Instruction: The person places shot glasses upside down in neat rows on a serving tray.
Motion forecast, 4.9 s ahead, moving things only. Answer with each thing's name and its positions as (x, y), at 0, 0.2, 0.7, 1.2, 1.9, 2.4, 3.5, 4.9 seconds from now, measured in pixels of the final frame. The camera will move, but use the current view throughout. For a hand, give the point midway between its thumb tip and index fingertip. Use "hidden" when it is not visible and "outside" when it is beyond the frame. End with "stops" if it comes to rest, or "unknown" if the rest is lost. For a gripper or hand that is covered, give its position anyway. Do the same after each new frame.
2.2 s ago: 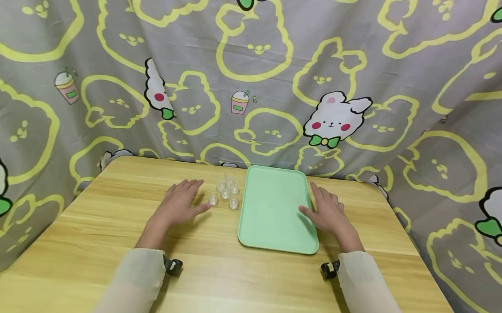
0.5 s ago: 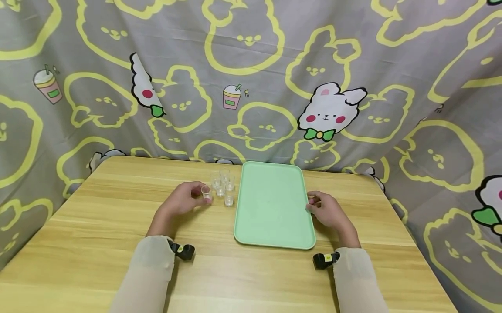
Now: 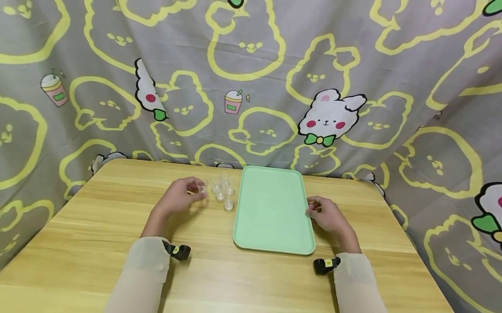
clear shot glass: (202, 190) (202, 185) (214, 167) (231, 165) (246, 168) (262, 171) (281, 176) (288, 187)
left hand: (205, 191) (205, 186) (216, 170) (233, 166) (250, 170) (266, 175) (288, 179) (293, 187)

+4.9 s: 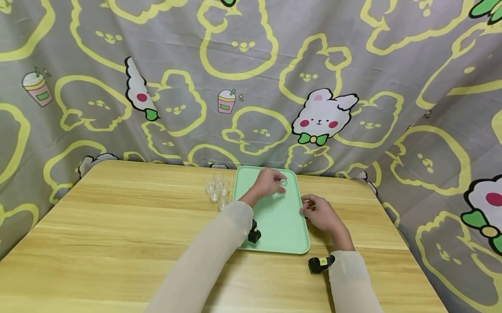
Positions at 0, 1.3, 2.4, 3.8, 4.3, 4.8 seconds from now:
left hand: (287, 187) (276, 177) (210, 167) (206, 186) stops

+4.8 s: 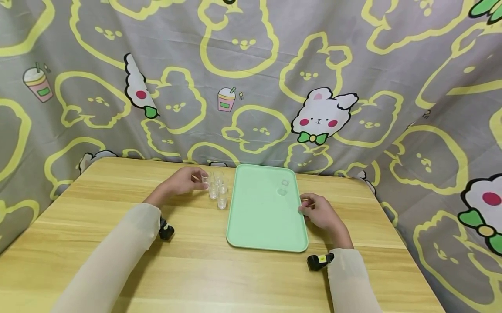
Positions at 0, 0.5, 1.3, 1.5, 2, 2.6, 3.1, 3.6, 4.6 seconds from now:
clear shot glass: (206, 183) (199, 170) (214, 158) (223, 159) (241, 162) (257, 167) (261, 173) (262, 178) (267, 183)
left hand: (207, 183) (202, 171) (216, 158) (224, 160) (242, 164) (257, 171) (263, 177) (265, 179) (271, 182)

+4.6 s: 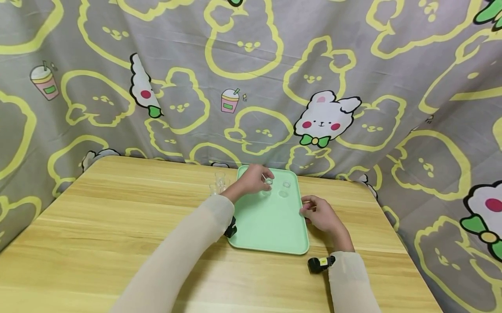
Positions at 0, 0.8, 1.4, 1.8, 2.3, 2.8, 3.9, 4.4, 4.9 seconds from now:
left hand: (272, 184) (278, 186) (278, 185) (277, 180) (259, 171) (232, 169) (213, 177) (218, 180) (217, 181)

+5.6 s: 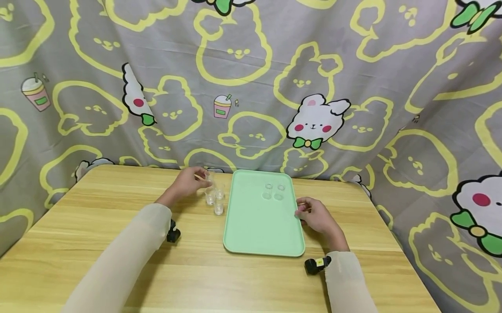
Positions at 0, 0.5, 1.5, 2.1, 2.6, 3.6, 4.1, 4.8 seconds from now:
clear shot glass: (210, 178) (208, 172) (221, 164) (236, 168) (243, 172) (249, 182) (251, 185) (254, 189)
left hand: (209, 180) (207, 176) (220, 166) (235, 169) (244, 174) (252, 181) (255, 184) (259, 187)

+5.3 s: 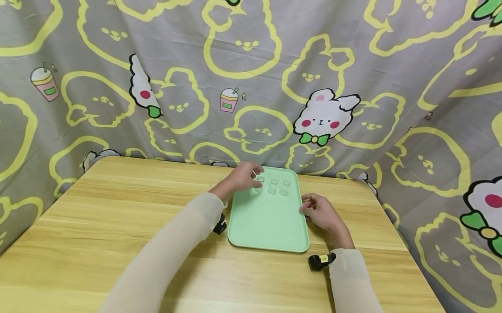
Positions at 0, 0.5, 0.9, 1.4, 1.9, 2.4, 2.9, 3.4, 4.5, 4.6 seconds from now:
clear shot glass: (215, 191) (215, 191) (215, 191) (215, 191) (215, 191) (215, 191) (214, 190) (213, 189) (211, 157) (212, 155)
left hand: (263, 179) (254, 173) (237, 172) (218, 174) (209, 183) (212, 189) (216, 194) (215, 194) (212, 162) (213, 159)

